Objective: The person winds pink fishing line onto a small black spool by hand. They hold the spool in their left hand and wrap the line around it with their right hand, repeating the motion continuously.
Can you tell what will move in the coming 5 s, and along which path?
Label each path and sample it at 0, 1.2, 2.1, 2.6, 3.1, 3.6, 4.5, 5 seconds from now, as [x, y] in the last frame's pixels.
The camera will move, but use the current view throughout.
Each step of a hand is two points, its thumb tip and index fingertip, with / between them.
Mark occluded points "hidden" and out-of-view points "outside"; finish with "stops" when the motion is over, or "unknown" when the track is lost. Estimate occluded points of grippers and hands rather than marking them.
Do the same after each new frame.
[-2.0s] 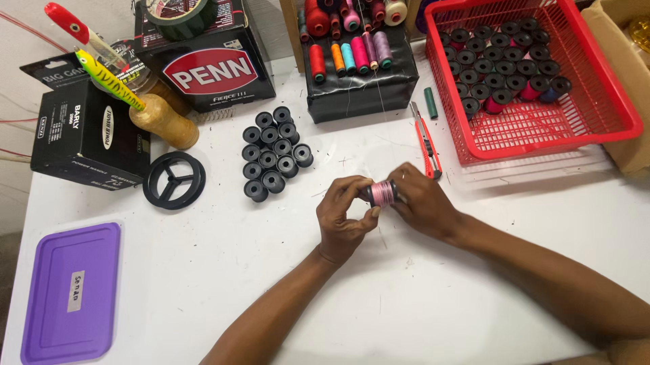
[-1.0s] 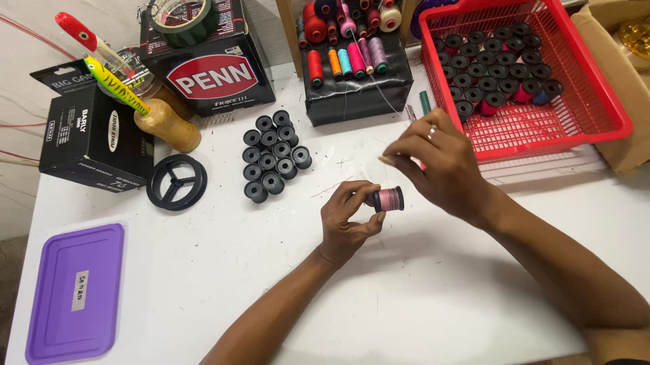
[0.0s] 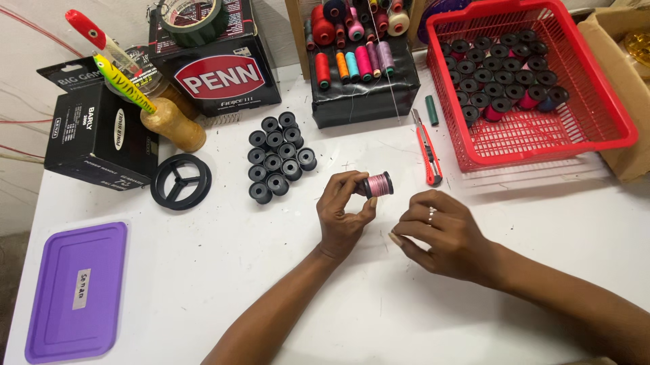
small black spool with pink line: [378, 186] [382, 195] [388, 198] [386, 197] [384, 193] [393, 201] [381, 189] [387, 196]
strand of pink fishing line: [394, 103] [390, 105] [407, 104] [385, 105] [405, 106] [408, 105] [394, 105] [411, 106]
left hand: [375, 196]/[365, 175] [381, 206]/[370, 183] [385, 206]/[376, 185] [383, 207]/[374, 184] [382, 203]/[372, 182] [388, 209]/[380, 189] [380, 200]/[368, 179] [385, 204]/[375, 183]
right hand: [392, 233]/[392, 233] [388, 184]/[381, 182] [395, 180]/[394, 184] [377, 174]/[377, 175] [394, 225]/[396, 226] [396, 178]/[398, 179] [393, 227]/[393, 226] [402, 197]/[404, 201]

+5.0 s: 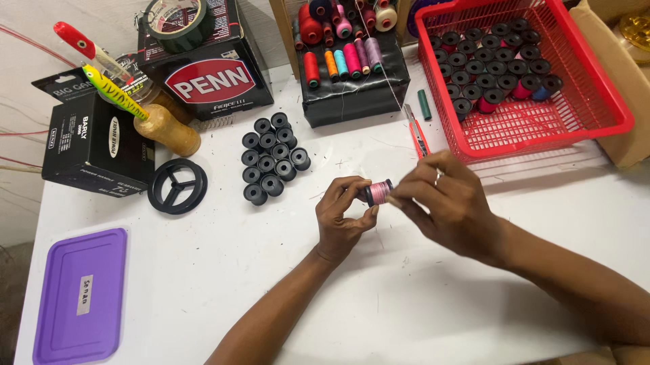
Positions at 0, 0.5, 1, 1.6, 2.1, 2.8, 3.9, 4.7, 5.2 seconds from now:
small black spool with pink line: [379, 193] [381, 197] [372, 186] [386, 201] [391, 196] [385, 194] [378, 185] [382, 192] [371, 181]
strand of pink fishing line: [396, 101] [379, 101] [373, 103] [399, 101] [385, 103] [391, 104] [400, 96] [388, 102] [399, 100]
left hand: [377, 201]/[367, 180] [379, 206]/[369, 184] [371, 198]/[359, 177] [383, 209]/[378, 193] [380, 202]/[384, 192] [383, 204]/[374, 179] [374, 195]/[365, 175] [379, 202]/[371, 180] [367, 191]/[359, 172]
right hand: [391, 194]/[393, 198] [371, 151]/[372, 154] [381, 214]/[381, 213] [395, 190]/[396, 192] [395, 180]/[395, 182] [390, 181]/[393, 180] [394, 218]/[396, 215] [381, 174]/[381, 174] [391, 217]/[392, 218]

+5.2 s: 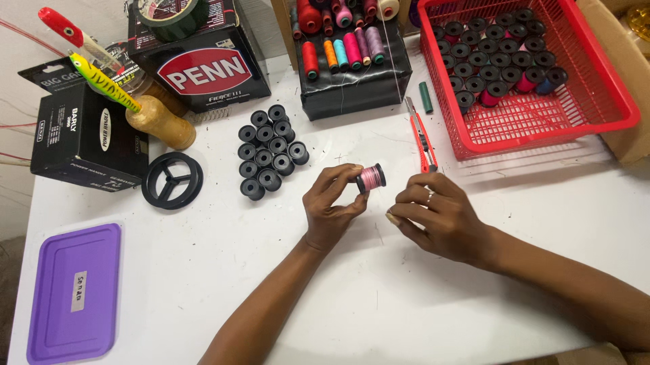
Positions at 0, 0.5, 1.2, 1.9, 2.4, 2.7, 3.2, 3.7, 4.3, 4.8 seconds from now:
small black spool with pink line: [371, 177] [382, 190] [370, 177] [380, 187] [371, 181] [364, 159] [368, 149] [372, 165] [361, 148] [364, 156]
strand of pink fishing line: [400, 93] [400, 93] [386, 97] [387, 104] [373, 100] [382, 77] [387, 71] [381, 70] [371, 66] [385, 58]
left hand: [367, 187]/[359, 168] [380, 199]/[372, 178] [370, 186]/[359, 168] [380, 195]/[371, 177] [373, 191]/[363, 170] [365, 170]/[355, 151] [366, 161]/[357, 138] [373, 176]/[364, 154] [363, 160]/[353, 139] [364, 168]/[353, 146]
right hand: [391, 213]/[392, 215] [384, 155]/[387, 158] [377, 195]/[378, 195] [382, 166]/[388, 169] [377, 178]/[369, 178] [376, 177]/[374, 173] [375, 141]/[377, 138] [370, 139]/[370, 142] [372, 171]/[371, 169] [378, 159]/[379, 160]

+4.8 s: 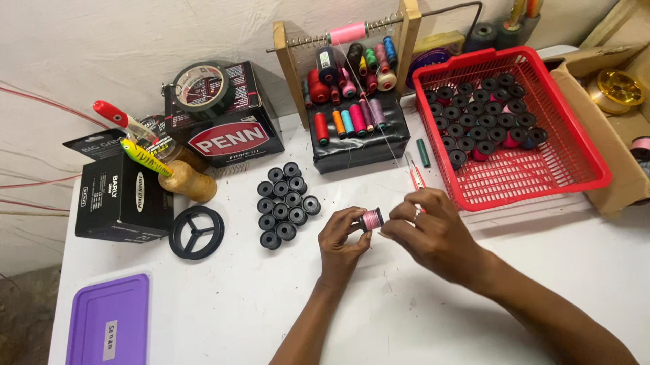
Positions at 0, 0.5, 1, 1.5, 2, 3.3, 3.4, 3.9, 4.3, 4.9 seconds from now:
strand of pink fishing line: [388, 144] [379, 146] [377, 150] [384, 151] [379, 149] [373, 151] [373, 150] [384, 151] [384, 154] [374, 151]
right hand: [385, 228]/[386, 230] [366, 198]/[367, 199] [375, 237]/[374, 235] [377, 222]/[378, 223] [369, 205]/[368, 205] [365, 198]/[367, 199] [368, 204]/[368, 205] [377, 246]/[377, 243] [371, 216]/[374, 215] [377, 201]/[377, 211]

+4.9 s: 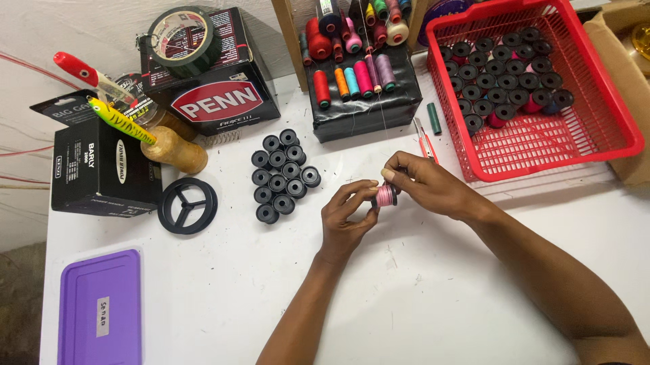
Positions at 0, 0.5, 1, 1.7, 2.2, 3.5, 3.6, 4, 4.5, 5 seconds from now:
small black spool with pink line: [384, 195] [381, 192] [376, 190] [384, 193] [363, 180] [364, 182] [365, 183] stops
strand of pink fishing line: [383, 114] [377, 115] [369, 116] [381, 115] [379, 116] [383, 115] [390, 115] [401, 116] [386, 116] [400, 116]
left hand: [379, 203]/[377, 188] [380, 200]/[373, 185] [380, 199]/[363, 175] [383, 206]/[374, 184] [365, 192]/[351, 176] [364, 193]/[352, 177] [363, 193]/[352, 176] [370, 196]/[360, 178] stops
right hand: [384, 170]/[384, 181] [386, 173]/[384, 181] [380, 179]/[383, 183] [382, 174]/[385, 179] [374, 207]/[375, 203] [376, 203]/[376, 202] [378, 205]/[378, 203] [380, 172]/[383, 174] [380, 176]/[375, 176] [390, 211]/[387, 209]

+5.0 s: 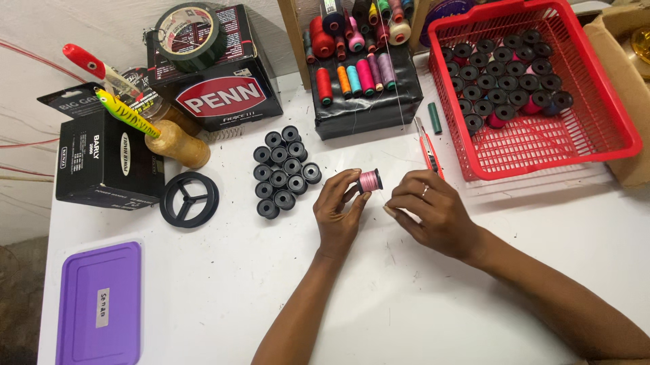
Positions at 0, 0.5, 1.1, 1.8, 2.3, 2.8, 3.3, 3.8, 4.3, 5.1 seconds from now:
strand of pink fishing line: [401, 114] [391, 110] [393, 114] [392, 107] [387, 111] [400, 112] [385, 112] [388, 111] [396, 110] [394, 113]
right hand: [389, 208]/[387, 206] [374, 150]/[377, 149] [385, 206]/[381, 202] [375, 150]/[377, 151] [382, 206]/[382, 206] [390, 186]/[390, 185] [376, 168]/[376, 168] [388, 215]/[386, 212] [383, 162]/[384, 161] [388, 213]/[386, 210]

